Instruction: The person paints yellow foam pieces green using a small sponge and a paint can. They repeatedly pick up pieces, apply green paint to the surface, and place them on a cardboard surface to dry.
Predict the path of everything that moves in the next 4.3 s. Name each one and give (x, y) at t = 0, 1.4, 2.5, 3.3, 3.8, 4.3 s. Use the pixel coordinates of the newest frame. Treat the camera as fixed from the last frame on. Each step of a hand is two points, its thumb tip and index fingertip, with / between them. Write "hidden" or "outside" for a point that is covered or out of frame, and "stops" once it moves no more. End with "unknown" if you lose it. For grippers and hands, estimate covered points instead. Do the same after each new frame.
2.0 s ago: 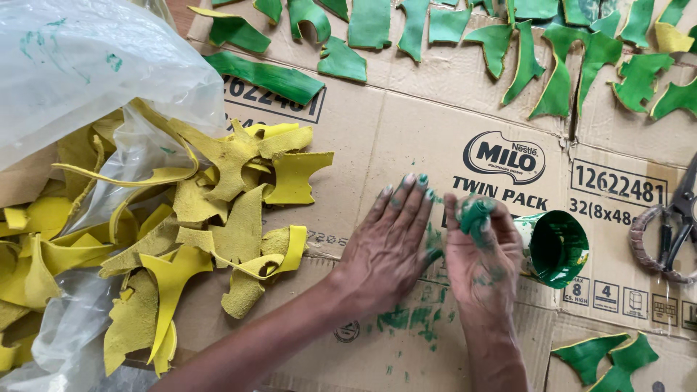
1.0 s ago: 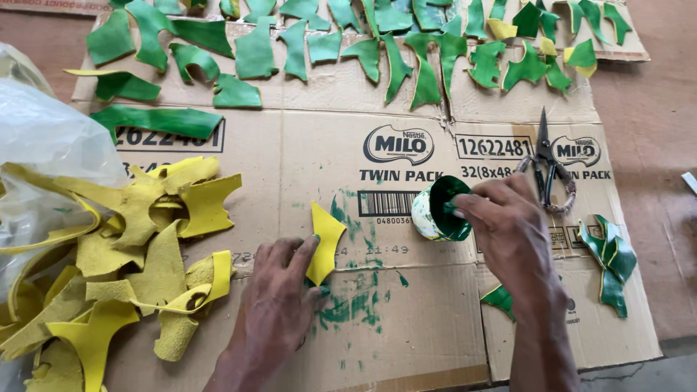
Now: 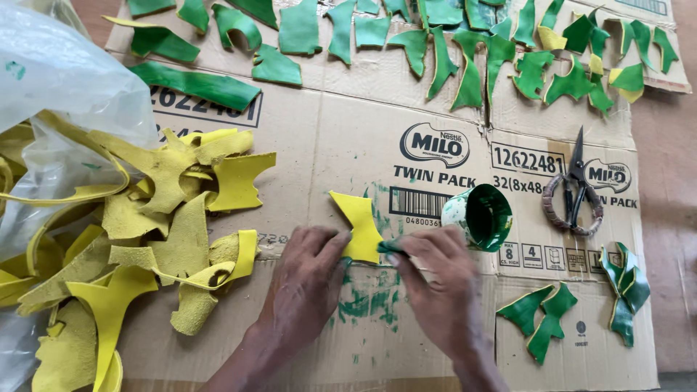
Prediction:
small green-stained sponge: (389, 248) (369, 222) (372, 225) (387, 208) (367, 242) (377, 249)
notched foam piece with pointed tip: (359, 228) (361, 230) (367, 229) (371, 228) (380, 217) (380, 220)
right hand: (395, 258)/(395, 244) (375, 222)/(372, 212) (378, 228)/(375, 219) (389, 218)/(391, 210) (374, 247)/(368, 236) (384, 252)/(377, 241)

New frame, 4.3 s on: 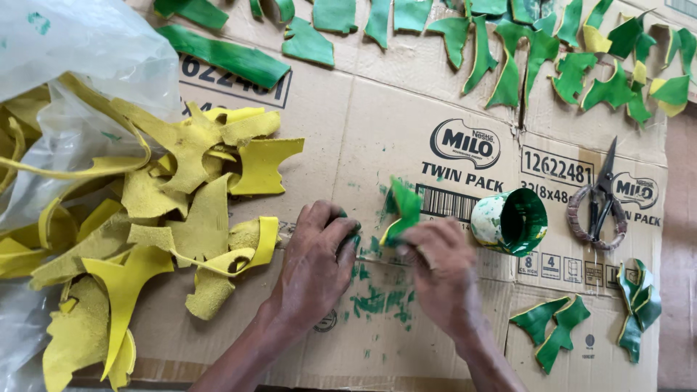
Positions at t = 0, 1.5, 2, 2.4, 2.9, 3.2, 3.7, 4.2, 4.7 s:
small green-stained sponge: (396, 242) (427, 253) (399, 240) (405, 237) (393, 247) (397, 247) (386, 252) (455, 243) (424, 224)
notched foam piece with pointed tip: (402, 212) (388, 220) (383, 216) (383, 217) (384, 218) (384, 219) (387, 217) (396, 228) (388, 233)
left hand: (353, 246)/(356, 226) (354, 207)/(388, 165) (366, 212)/(382, 174) (364, 211)/(382, 181) (363, 212)/(382, 180) (364, 212)/(384, 184) (363, 214)/(381, 189) (406, 284)/(393, 206) (374, 267)/(379, 193)
right hand: (402, 245)/(398, 234) (427, 263)/(436, 251) (397, 243)/(403, 235) (408, 243)/(412, 236) (396, 245)/(396, 236) (392, 242)/(394, 234) (395, 246)/(397, 239) (451, 250)/(461, 243) (430, 232)/(433, 219)

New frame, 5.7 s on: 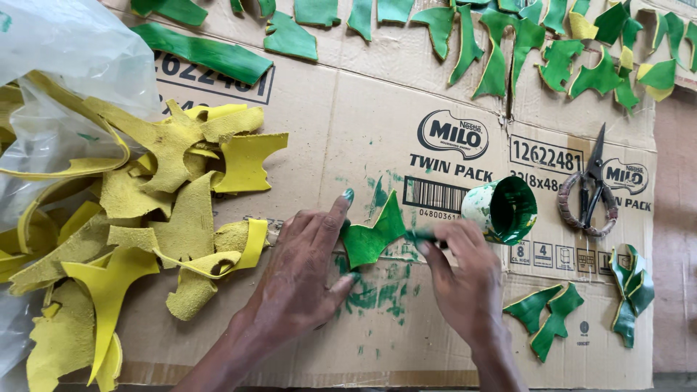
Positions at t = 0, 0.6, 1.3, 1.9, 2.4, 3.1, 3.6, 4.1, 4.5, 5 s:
small green-stained sponge: (421, 236) (418, 233) (382, 261) (404, 240) (354, 299) (387, 239) (390, 276) (394, 241) (392, 235) (387, 235)
notched foam piece with pointed tip: (374, 234) (371, 236) (374, 235) (370, 237) (371, 241) (360, 243) (376, 231) (397, 68) (400, 81) (422, 43)
left hand: (352, 283)/(340, 192) (348, 285)/(336, 197) (339, 292)/(327, 201) (336, 295)/(326, 204) (321, 286)/(324, 203) (349, 285)/(338, 194) (352, 269)/(358, 189) (399, 104)/(385, 14) (400, 118)/outside (427, 73)/outside
right hand: (423, 246)/(425, 236) (415, 240)/(414, 234) (383, 271)/(379, 263) (403, 253)/(400, 240) (367, 301)/(365, 287) (383, 244)/(381, 234) (392, 288)/(399, 275) (394, 249)/(400, 237) (392, 242)/(396, 232) (386, 242)/(391, 233)

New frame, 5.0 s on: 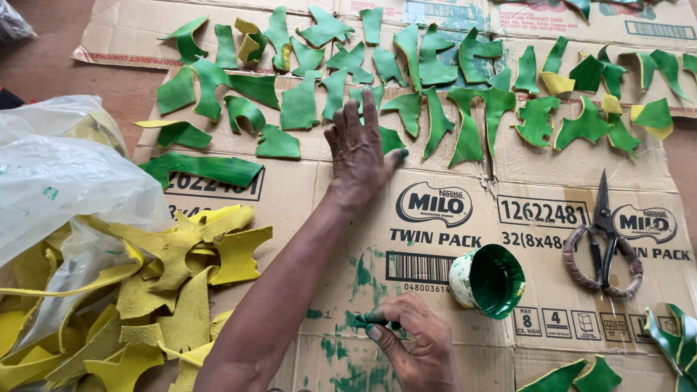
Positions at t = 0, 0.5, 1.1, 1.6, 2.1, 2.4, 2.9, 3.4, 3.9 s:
small green-stained sponge: (370, 321) (389, 325) (367, 353) (361, 360) (439, 359) (425, 360) (412, 361) (413, 355) (413, 349)
notched foam piece with pointed tip: (389, 140) (362, 142) stops
broad foam piece with concave edges: (239, 255) (239, 255) (239, 255) (221, 276) (323, 354) (309, 313) (320, 326) (335, 344) (335, 344)
left hand: (403, 161)/(364, 88) (330, 273)/(336, 269) (230, 347)/(230, 325) (189, 291)/(187, 290) (314, 329)/(314, 289) (386, 346)/(352, 282) (399, 317)/(364, 253) (412, 256)/(380, 199) (354, 205)/(344, 187)
right hand: (370, 329)/(375, 319) (395, 334)/(392, 312) (374, 355)/(370, 334) (367, 367)/(364, 346) (451, 368)/(447, 343) (430, 371)/(428, 350) (416, 368)/(416, 346) (418, 363)/(417, 342) (419, 358)/(418, 338)

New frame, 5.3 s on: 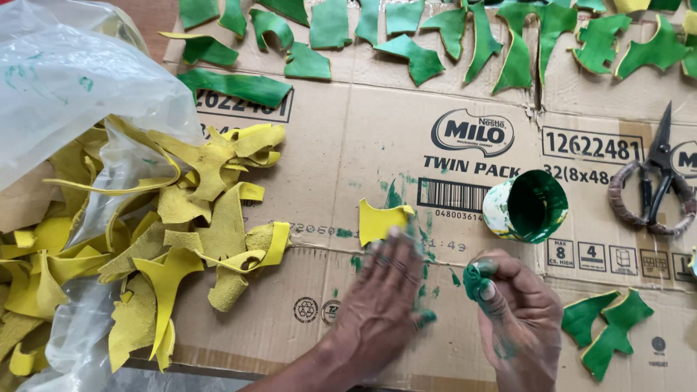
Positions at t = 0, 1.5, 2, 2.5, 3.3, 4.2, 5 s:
small green-stained sponge: (477, 281) (539, 204) (422, 261) (393, 231) (397, 238) (378, 261) (388, 266)
broad foam piece with concave edges: (381, 222) (416, 269) (392, 249) (363, 245) (366, 251) (367, 241) (368, 241)
left hand: (431, 315)/(424, 254) (400, 248)/(394, 224) (380, 271)/(381, 236) (364, 279)/(368, 262) (366, 276)/(367, 247) (361, 277)/(384, 221) (365, 274)/(396, 211)
right hand: (482, 289)/(481, 272) (553, 207)/(548, 194) (430, 275)/(431, 260) (400, 239)/(399, 225) (398, 242)/(397, 234) (390, 268)/(382, 252) (400, 269)/(391, 260)

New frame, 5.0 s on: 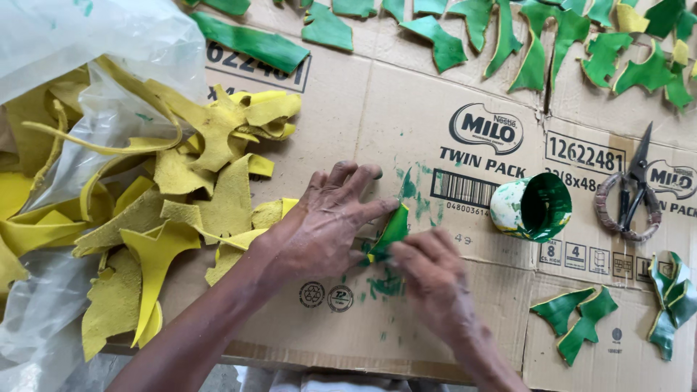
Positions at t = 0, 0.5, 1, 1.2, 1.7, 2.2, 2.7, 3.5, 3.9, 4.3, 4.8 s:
small green-stained sponge: (384, 254) (408, 269) (405, 283) (419, 257) (426, 237) (427, 247) (386, 244) (415, 274) (385, 255) (403, 203) (404, 195)
right hand: (396, 258)/(389, 248) (409, 260)/(407, 252) (417, 283)/(413, 269) (425, 263)/(428, 250) (422, 246)/(430, 237) (424, 251)/(430, 245) (404, 258)/(394, 243) (417, 277)/(414, 269) (392, 266)/(392, 251) (406, 211)/(407, 199) (404, 199)/(408, 190)

